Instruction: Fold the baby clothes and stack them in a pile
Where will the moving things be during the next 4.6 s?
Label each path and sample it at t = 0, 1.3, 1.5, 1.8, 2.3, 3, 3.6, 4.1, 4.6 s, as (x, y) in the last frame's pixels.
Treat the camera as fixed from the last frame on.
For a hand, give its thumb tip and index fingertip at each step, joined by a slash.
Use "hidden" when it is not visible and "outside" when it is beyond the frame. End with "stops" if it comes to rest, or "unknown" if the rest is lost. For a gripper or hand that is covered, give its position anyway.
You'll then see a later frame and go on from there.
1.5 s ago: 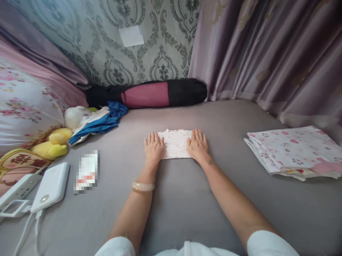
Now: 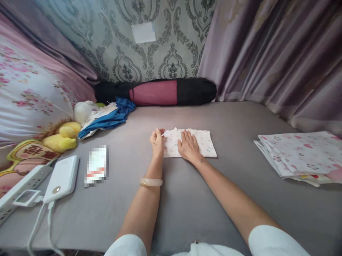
left hand: (157, 128)/(163, 130) (141, 132)/(147, 131) (140, 132)/(146, 131) (139, 132)/(145, 131) (137, 133)/(142, 131) (171, 141)/(175, 137) (175, 140)/(175, 138) stops
right hand: (179, 141)/(182, 132) (166, 139)/(171, 131) (162, 140)/(166, 131) (161, 141)/(164, 133) (155, 143)/(156, 135) (179, 141)/(179, 132) (186, 140)/(188, 131) (192, 138)/(195, 131) (197, 137)/(200, 130)

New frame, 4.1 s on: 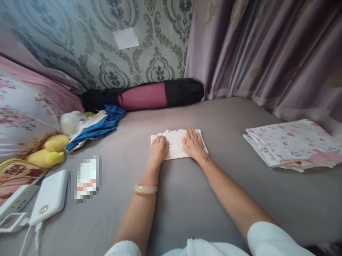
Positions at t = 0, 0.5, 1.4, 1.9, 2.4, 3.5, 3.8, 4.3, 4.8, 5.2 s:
white patterned baby garment: (178, 144) (178, 144) (179, 145) (179, 144) (179, 143) (180, 131) (181, 138) (180, 146) stops
left hand: (167, 143)/(168, 140) (167, 143)/(168, 140) (159, 136)/(162, 135) (159, 137)/(159, 135) (157, 135)/(158, 134) (153, 131)/(158, 129) (154, 142)/(159, 140) (153, 158)/(160, 156) (174, 142)/(175, 133) (176, 142)/(175, 136)
right hand: (184, 139)/(187, 130) (189, 137)/(191, 129) (195, 132)/(192, 132) (195, 132)/(193, 131) (197, 131)/(194, 130) (203, 126)/(200, 127) (204, 135)/(201, 136) (209, 152)/(201, 152) (179, 142)/(176, 133) (178, 144)/(176, 135)

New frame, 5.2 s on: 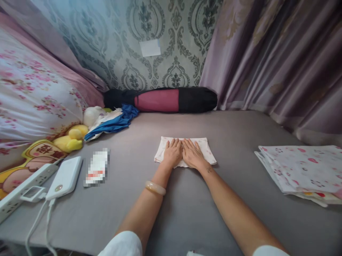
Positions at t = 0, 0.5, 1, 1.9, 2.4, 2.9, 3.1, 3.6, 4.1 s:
left hand: (182, 148)/(181, 142) (181, 146)/(181, 140) (180, 145)/(178, 139) (176, 145)/(170, 139) (173, 144)/(168, 139) (168, 144)/(165, 138) (168, 144)/(164, 138) (181, 146)/(178, 140) (173, 136)/(176, 137)
right hand: (184, 150)/(183, 141) (185, 148)/(185, 139) (187, 147)/(187, 139) (192, 146)/(194, 140) (195, 146)/(198, 139) (200, 145)/(204, 138) (201, 145)/(204, 139) (186, 147)/(188, 139) (182, 148)/(184, 139)

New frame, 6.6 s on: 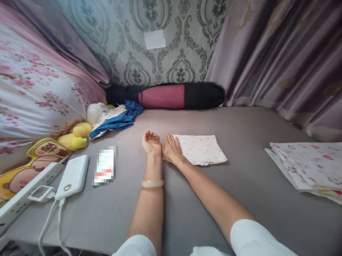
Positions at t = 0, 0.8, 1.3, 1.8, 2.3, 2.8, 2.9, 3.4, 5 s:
left hand: (146, 132)/(151, 132) (183, 146)/(186, 142) (185, 146)/(186, 140) (187, 146)/(187, 140) (187, 146)/(187, 141) (187, 146)/(186, 140) (187, 146)/(185, 140) (181, 144)/(182, 138) (182, 140)/(177, 142)
right hand: (163, 143)/(165, 136) (185, 145)/(185, 137) (191, 146)/(192, 138) (198, 144)/(200, 137) (203, 144)/(205, 137) (207, 143)/(212, 137) (207, 143)/(212, 137) (214, 141)/(214, 137) (227, 144)/(225, 146)

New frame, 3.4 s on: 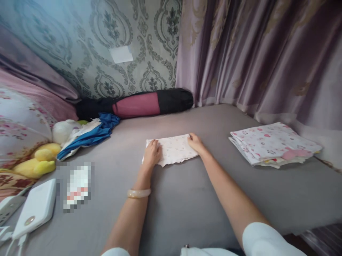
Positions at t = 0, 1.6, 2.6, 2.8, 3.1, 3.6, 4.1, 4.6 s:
white patterned baby garment: (172, 150) (176, 149) (276, 131) (281, 132) (284, 135) (278, 138) (269, 141) (267, 140)
left hand: (159, 147)/(159, 141) (158, 142)/(153, 145) (245, 131)/(244, 136) (255, 134)/(254, 139) (257, 137)/(257, 142) (257, 138)/(257, 143) (249, 144)/(250, 146) (189, 150)/(185, 151)
right hand: (188, 138)/(188, 135) (197, 139)/(196, 141) unknown

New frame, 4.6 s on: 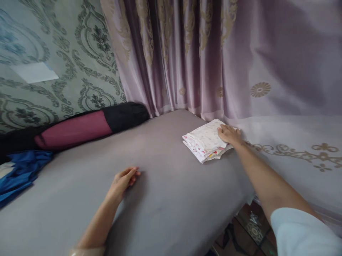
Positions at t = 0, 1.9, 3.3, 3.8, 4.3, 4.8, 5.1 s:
blue baby garment: (21, 173) (21, 173) hidden (26, 171) (46, 169) (78, 166) (96, 166)
left hand: (140, 168)/(140, 169) (64, 188)/(63, 191) unknown
right hand: (219, 128)/(220, 126) (160, 166)/(163, 155) (160, 166)/(163, 155) (159, 165)/(162, 155) (159, 164)/(162, 155) (159, 163)/(162, 155) (128, 161)/(128, 158)

